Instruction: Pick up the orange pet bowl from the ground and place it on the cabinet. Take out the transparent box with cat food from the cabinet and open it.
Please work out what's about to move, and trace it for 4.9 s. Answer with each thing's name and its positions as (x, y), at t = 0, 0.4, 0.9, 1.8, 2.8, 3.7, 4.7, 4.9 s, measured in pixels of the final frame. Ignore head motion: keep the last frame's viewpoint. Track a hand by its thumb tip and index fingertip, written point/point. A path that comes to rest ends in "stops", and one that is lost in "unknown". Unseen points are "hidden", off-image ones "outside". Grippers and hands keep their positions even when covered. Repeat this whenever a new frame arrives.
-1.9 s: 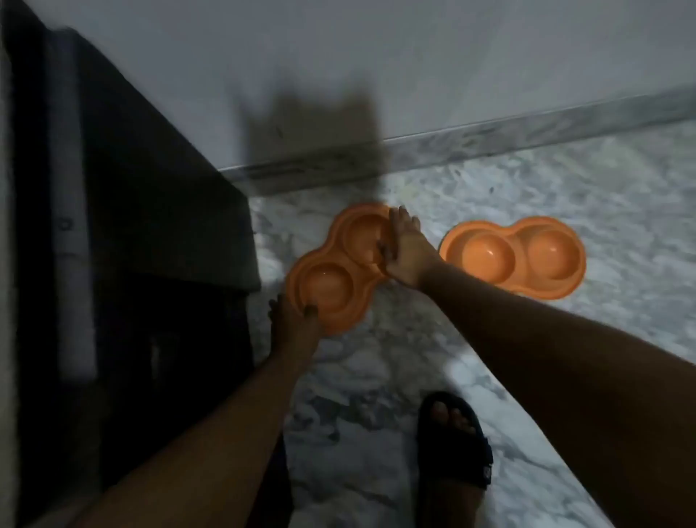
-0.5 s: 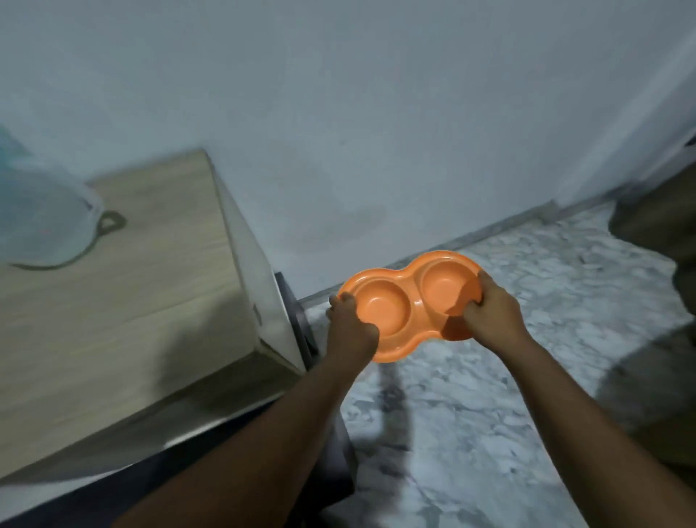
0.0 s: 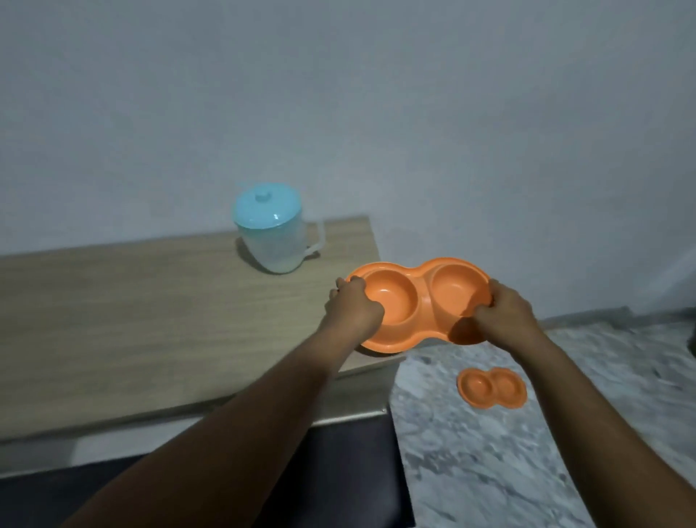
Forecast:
orange double pet bowl: (420, 306) (210, 330) (141, 324) stops
transparent cat food box: hidden hidden hidden hidden (140, 397) (9, 473) outside (7, 340)
clear box lid with label: hidden hidden hidden hidden (109, 403) outside outside outside
left hand: (366, 311)/(360, 289) (126, 349)/(153, 329) (50, 340)/(80, 313) outside (84, 415)/(99, 419) outside outside outside
right hand: (479, 306)/(477, 295) (242, 326)/(263, 306) (173, 316)/(203, 290) outside/(40, 371) (136, 421)/(152, 405) outside outside/(20, 314) outside/(3, 335)

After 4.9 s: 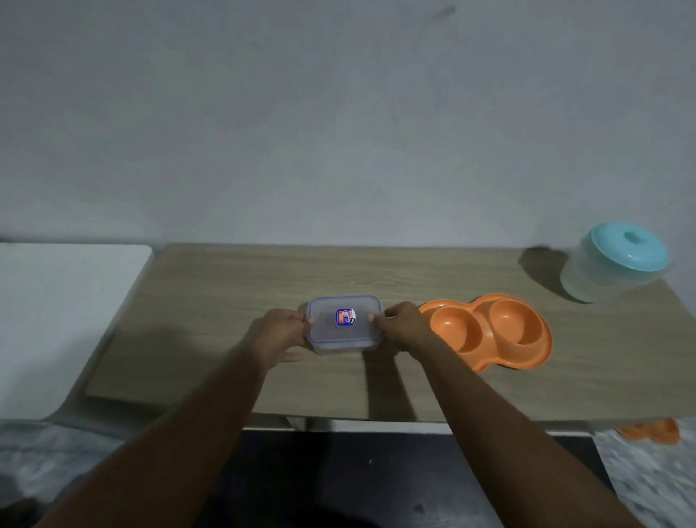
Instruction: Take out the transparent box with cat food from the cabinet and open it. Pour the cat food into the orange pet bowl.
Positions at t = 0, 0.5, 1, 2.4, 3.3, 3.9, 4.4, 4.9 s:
transparent cat food box: (345, 328) (348, 325) (347, 323) (343, 328) (345, 326) (342, 324) (383, 298) (472, 306)
clear box lid with label: (345, 319) (348, 316) (346, 314) (344, 315) (346, 271) stops
left hand: (315, 323)/(314, 324) (330, 324)/(326, 301) (327, 334)/(317, 341) (306, 299)/(314, 294) (308, 267)/(309, 260) (321, 307)/(313, 295) (354, 290)/(353, 274) (479, 350)/(448, 318)
right hand: (369, 316)/(382, 329) (377, 323)/(380, 291) (359, 300)/(364, 292) (379, 312)/(384, 301) (382, 270)/(383, 271) (364, 321)/(380, 295) (422, 287)/(440, 268) (509, 302)/(517, 276)

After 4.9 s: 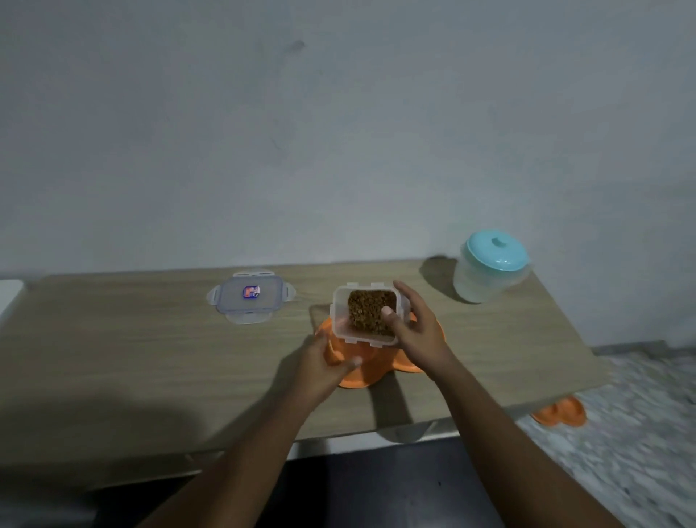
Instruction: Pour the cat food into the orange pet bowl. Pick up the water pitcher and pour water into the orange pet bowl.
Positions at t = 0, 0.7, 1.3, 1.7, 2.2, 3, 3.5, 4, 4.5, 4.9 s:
transparent cat food box: (368, 315) (366, 332) (365, 333) (377, 325) (369, 316) (222, 334) (218, 346) (213, 347) stops
left hand: (364, 357)/(341, 329) (355, 375)/(339, 327) (351, 372)/(334, 334) (348, 374)/(337, 326) (358, 345)/(327, 289) (199, 370)/(188, 320) (194, 381)/(189, 332) (199, 336)/(176, 289) (437, 307)/(393, 268) (505, 283)/(460, 251)
right hand: (385, 307)/(395, 282) (371, 348)/(380, 303) (371, 351)/(379, 308) (396, 319)/(414, 293) (403, 302)/(391, 305) (246, 331)/(244, 302) (242, 343)/(244, 309) (259, 311)/(270, 285) (454, 294)/(475, 275) (529, 276)/(550, 247)

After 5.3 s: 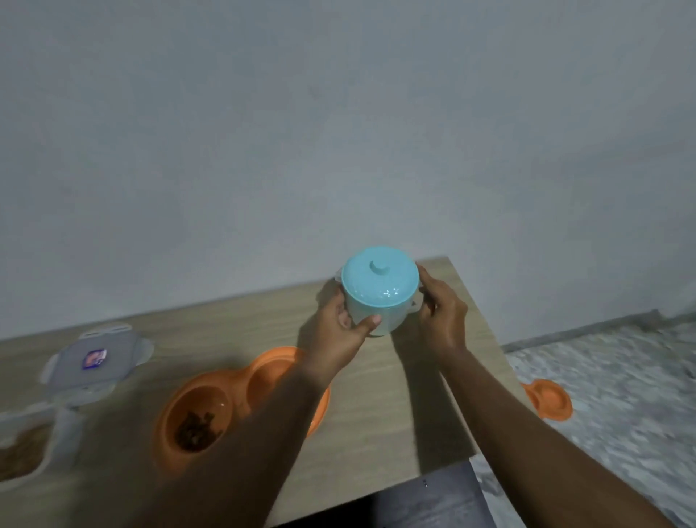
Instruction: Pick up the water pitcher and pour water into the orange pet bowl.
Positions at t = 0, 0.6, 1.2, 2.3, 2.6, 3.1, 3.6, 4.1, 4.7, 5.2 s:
water pitcher with blue lid: (380, 288) (341, 322) (326, 350) (321, 350) (320, 349) (322, 348) (326, 349) (327, 335) (359, 292) (369, 295)
left hand: (377, 323)/(359, 284) (294, 396)/(261, 343) (262, 424)/(248, 379) (259, 425)/(247, 385) (260, 427)/(247, 391) (259, 428)/(246, 393) (259, 430)/(247, 388) (282, 391)/(240, 320) (347, 332)/(330, 282) (359, 328)/(347, 273)
right hand: (426, 307)/(420, 271) (395, 332)/(371, 291) (380, 334)/(340, 311) (351, 321)/(319, 314) (354, 320)/(318, 312) (358, 319)/(325, 311) (369, 325)/(337, 312) (382, 332)/(347, 301) (407, 291)/(397, 261) (388, 302)/(407, 270)

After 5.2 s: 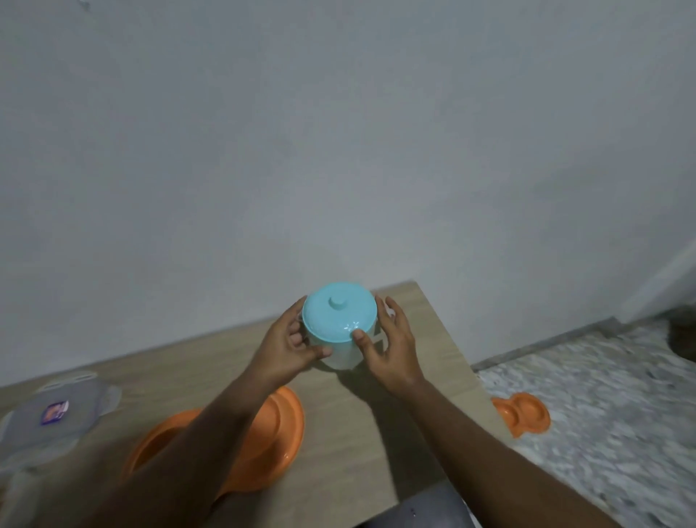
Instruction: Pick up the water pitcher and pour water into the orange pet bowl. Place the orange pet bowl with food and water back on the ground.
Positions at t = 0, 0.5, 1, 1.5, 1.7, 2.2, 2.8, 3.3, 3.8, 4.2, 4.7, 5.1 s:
orange double pet bowl: (217, 446) (217, 446) (217, 446) (219, 450) (217, 446) (265, 465) (510, 462) (597, 393) (525, 393) (474, 404) (446, 432) (448, 441)
left hand: (332, 357)/(317, 304) (337, 363)/(297, 307) (219, 474)/(193, 397) (176, 521)/(154, 467) (173, 525)/(152, 468) outside/(201, 492) (507, 527)/(467, 462) (616, 425)/(559, 383) (522, 410)/(502, 382) (474, 418)/(462, 400) (451, 450)/(430, 439) (456, 460)/(419, 446)
right hand: (357, 330)/(374, 297) (357, 330)/(378, 295) (269, 424)/(296, 366) (259, 432)/(273, 405) (263, 430)/(278, 400) (326, 456)/(335, 421) (620, 481)/(607, 440) (687, 393)/(669, 371) (576, 390)/(575, 376) (509, 401)/(508, 389) (477, 429)/(475, 419) (476, 436)/(477, 423)

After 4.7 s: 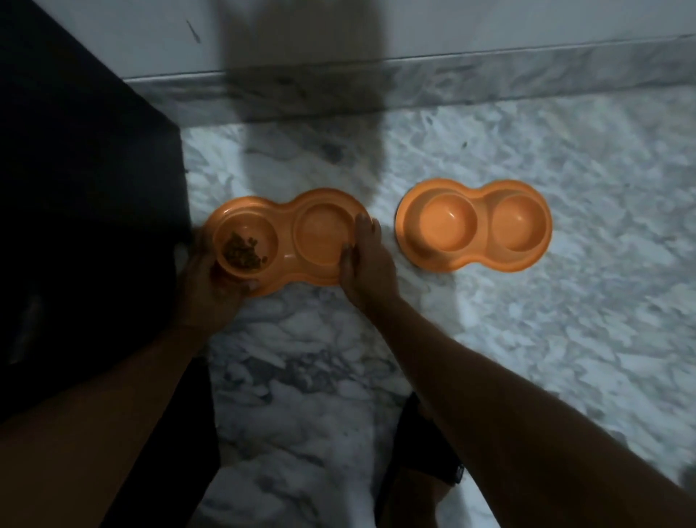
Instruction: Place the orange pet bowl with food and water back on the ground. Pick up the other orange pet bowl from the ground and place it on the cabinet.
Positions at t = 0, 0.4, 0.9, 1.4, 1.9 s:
orange double pet bowl: (285, 240) (288, 256) stops
orange double pet bowl: (473, 225) (473, 225) (442, 235) (433, 233) (436, 233)
left hand: (261, 283)/(232, 249) (274, 301)/(207, 257) (473, 269)/(393, 212) (473, 265)/(412, 207) (466, 262)/(414, 187)
right hand: (348, 250)/(361, 226) (344, 263)/(364, 235) (533, 237)/(550, 222) (531, 239)/(544, 227) (556, 245)/(568, 228)

